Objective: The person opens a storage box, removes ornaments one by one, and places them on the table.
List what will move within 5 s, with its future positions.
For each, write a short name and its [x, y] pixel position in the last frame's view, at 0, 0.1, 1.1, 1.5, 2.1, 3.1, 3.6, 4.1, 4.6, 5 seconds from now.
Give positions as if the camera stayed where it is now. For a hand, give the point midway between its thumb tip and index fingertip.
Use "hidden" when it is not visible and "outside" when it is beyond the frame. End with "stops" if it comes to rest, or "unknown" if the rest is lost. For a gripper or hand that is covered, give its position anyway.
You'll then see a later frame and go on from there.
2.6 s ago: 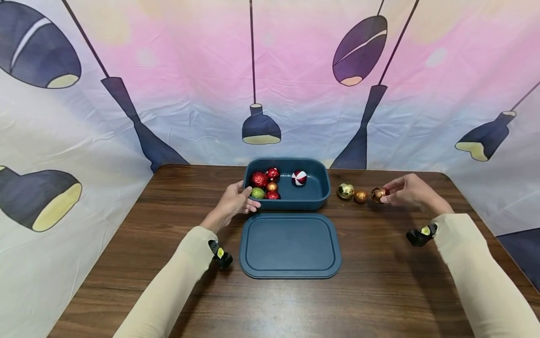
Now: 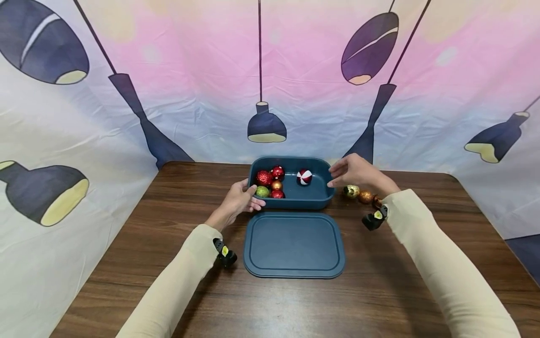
red and white striped ornament: [305, 177] [305, 177] [304, 177] [301, 175] [301, 175] [313, 167] [335, 171] [373, 178] [400, 193] [405, 204]
right hand: [323, 178] [320, 178] [300, 177] [294, 176] [293, 175] [308, 167] [331, 172] [370, 179] [396, 193] [403, 205]

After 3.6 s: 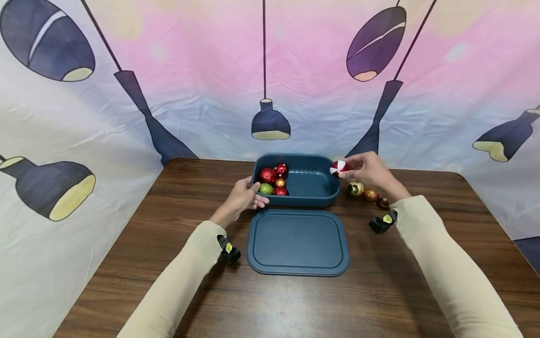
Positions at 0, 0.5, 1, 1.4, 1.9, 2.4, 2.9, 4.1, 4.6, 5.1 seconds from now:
red and white striped ornament: [339, 169] [378, 177] [405, 192] [411, 203] [409, 209] [408, 210] [411, 213] stops
right hand: [335, 170] [374, 177] [401, 192] [408, 204] [406, 210] [409, 209] [403, 192] [314, 174] [288, 187] [276, 192]

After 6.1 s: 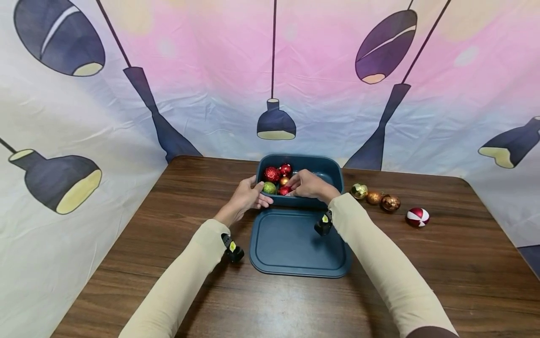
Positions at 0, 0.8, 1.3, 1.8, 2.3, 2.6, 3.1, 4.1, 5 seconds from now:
shiny red ornament with gold string: [286, 190] [320, 177] [350, 177] [370, 191] [368, 205] [366, 210] stops
right hand: [281, 191] [316, 176] [347, 177] [366, 189] [363, 205] [363, 210] [366, 209] [321, 185] [284, 189]

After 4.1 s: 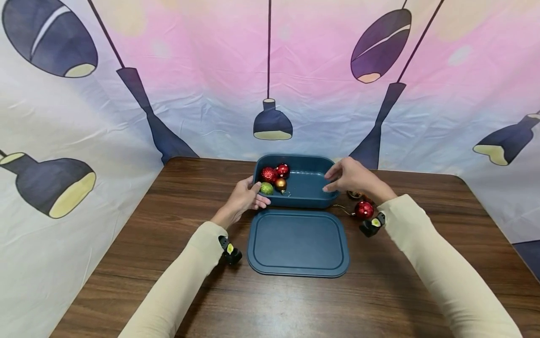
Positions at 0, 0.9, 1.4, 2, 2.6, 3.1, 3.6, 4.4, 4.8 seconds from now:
small orange-gold ornament: [281, 184] [281, 184] [281, 184] [281, 184] [290, 181] [302, 179] [318, 178] [361, 188] [376, 198]
right hand: [318, 184] [281, 190] [275, 187] [274, 186] [284, 182] [296, 181] [311, 181] [356, 190] [371, 200]

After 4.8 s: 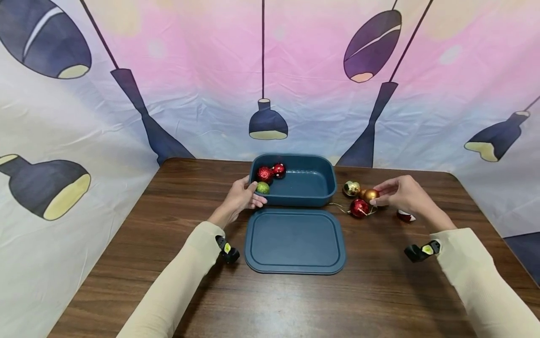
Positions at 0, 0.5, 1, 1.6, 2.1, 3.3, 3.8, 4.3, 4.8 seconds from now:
small orange-gold ornament: [370, 195] [374, 208] [374, 213] stops
right hand: [365, 198] [371, 209] [369, 214] [369, 201] [340, 182] [265, 188] [258, 189] [256, 189] [263, 184]

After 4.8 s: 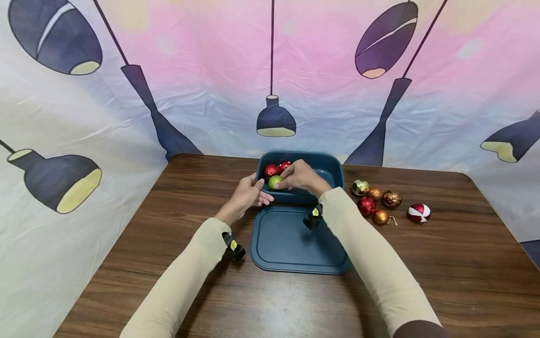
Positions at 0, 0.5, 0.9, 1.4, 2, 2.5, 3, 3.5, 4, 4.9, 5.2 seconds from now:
green glitter ornament: [275, 182] [293, 173] [315, 170] [349, 181] [383, 196] [400, 213] [402, 224] stops
right hand: [270, 182] [288, 173] [310, 171] [344, 181] [378, 195] [398, 211] [398, 224] [398, 227] [400, 221] [367, 189] [347, 182]

